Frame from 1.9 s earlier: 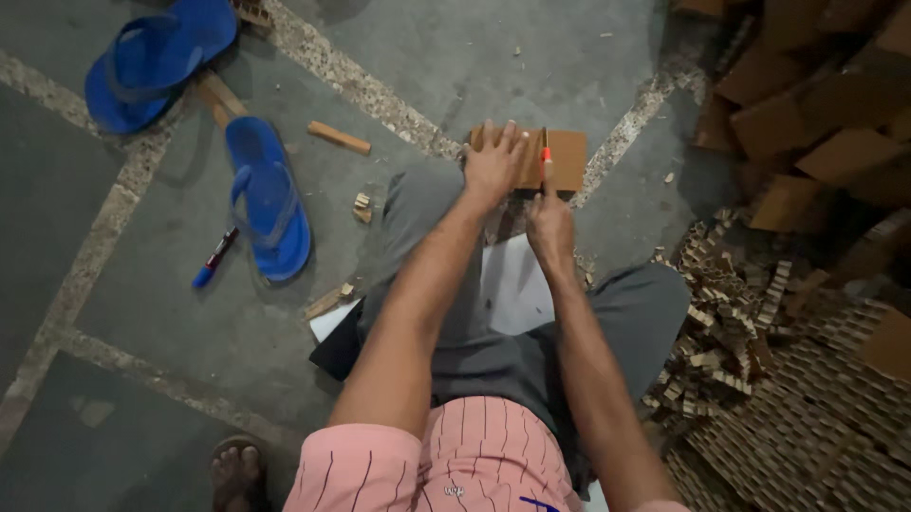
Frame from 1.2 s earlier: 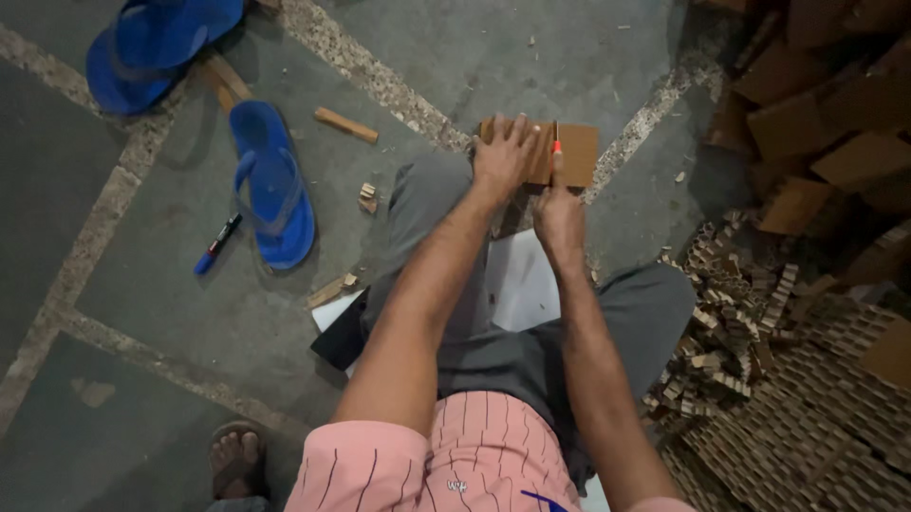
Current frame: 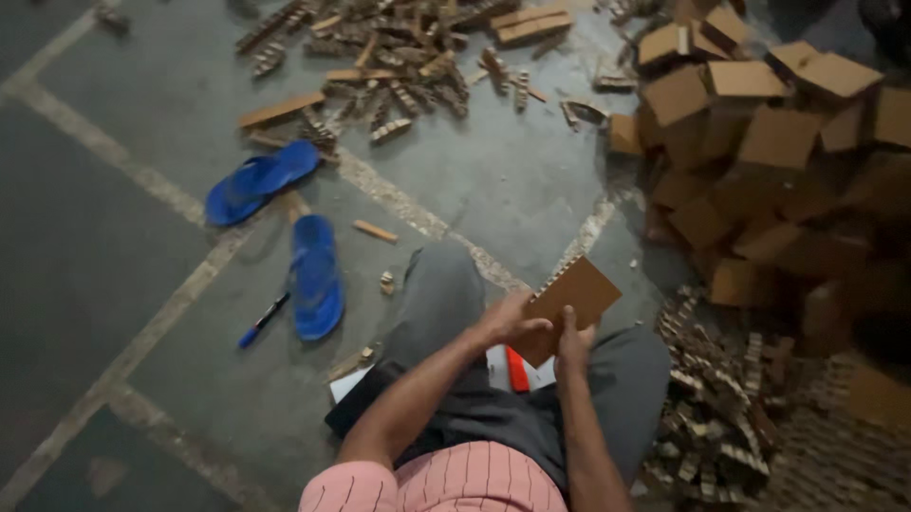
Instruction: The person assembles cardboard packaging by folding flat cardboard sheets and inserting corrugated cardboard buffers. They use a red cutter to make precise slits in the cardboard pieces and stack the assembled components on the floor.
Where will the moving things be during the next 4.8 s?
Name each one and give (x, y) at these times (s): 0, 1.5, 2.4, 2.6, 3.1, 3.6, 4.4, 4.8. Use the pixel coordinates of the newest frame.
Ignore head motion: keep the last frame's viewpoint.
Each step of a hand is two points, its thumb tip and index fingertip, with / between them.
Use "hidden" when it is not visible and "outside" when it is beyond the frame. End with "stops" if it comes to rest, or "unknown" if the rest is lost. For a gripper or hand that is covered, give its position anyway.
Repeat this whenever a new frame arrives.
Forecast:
brown honeycomb cardboard piece: (564, 310) (553, 327) (553, 305) (724, 193) hidden hidden hidden hidden
stack of honeycomb cardboard pieces: (878, 398) (878, 398) (878, 398) (878, 398) (878, 398) (878, 398) outside (900, 450)
heap of corrugated cardboard scraps: (715, 398) (715, 398) (715, 398) (715, 398) (682, 416) (685, 457) (734, 445) (734, 445)
left hand: (549, 326)/(539, 300) (551, 350)/(555, 323) (518, 330)/(526, 311) (516, 337)/(524, 300) (504, 351)/(517, 314) (512, 347)/(525, 318) (784, 390)/(822, 370) (774, 387)/(801, 378)
right hand: (570, 309)/(583, 298) (572, 314)/(568, 325) (572, 299)/(580, 281) (765, 265)/(790, 259) (684, 364)/(734, 353) (667, 424)/(672, 421) (735, 418)/(755, 435) (723, 416)/(743, 433)

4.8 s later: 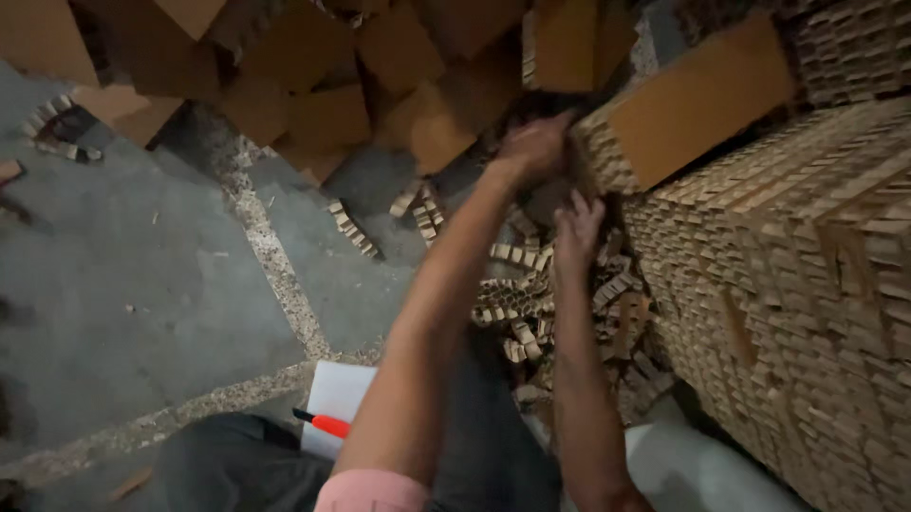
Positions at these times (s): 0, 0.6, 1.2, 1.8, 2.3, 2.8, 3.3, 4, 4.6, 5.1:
red cutter: (329, 424) (329, 424) (329, 424) (329, 424) (329, 424) (323, 403) (339, 353) (276, 385) (227, 360) (217, 363)
stack of honeycomb cardboard pieces: (695, 104) (652, 114) (449, 174) (68, 371) (85, 411) (108, 421) (78, 480) stops
brown honeycomb cardboard piece: hidden hidden hidden hidden hidden outside outside (291, 297) (281, 298) (280, 299)
left hand: (561, 153)/(574, 109) (580, 122)/(579, 129) (380, 227)/(393, 191) (100, 425)/(118, 394) (87, 465)/(98, 442) (34, 438)/(18, 463) (54, 451)/outside (299, 323)/(258, 297) (288, 317)/(256, 294) (281, 314)/(249, 293)
right hand: (563, 209)/(594, 193) (622, 198)/(598, 195) (479, 251)/(471, 229) (173, 355)/(189, 351) (221, 357)/(222, 333) (367, 386)/(351, 346) (376, 336)/(377, 319) (337, 355)/(302, 330) (301, 334)/(268, 310) (296, 332)/(262, 308)

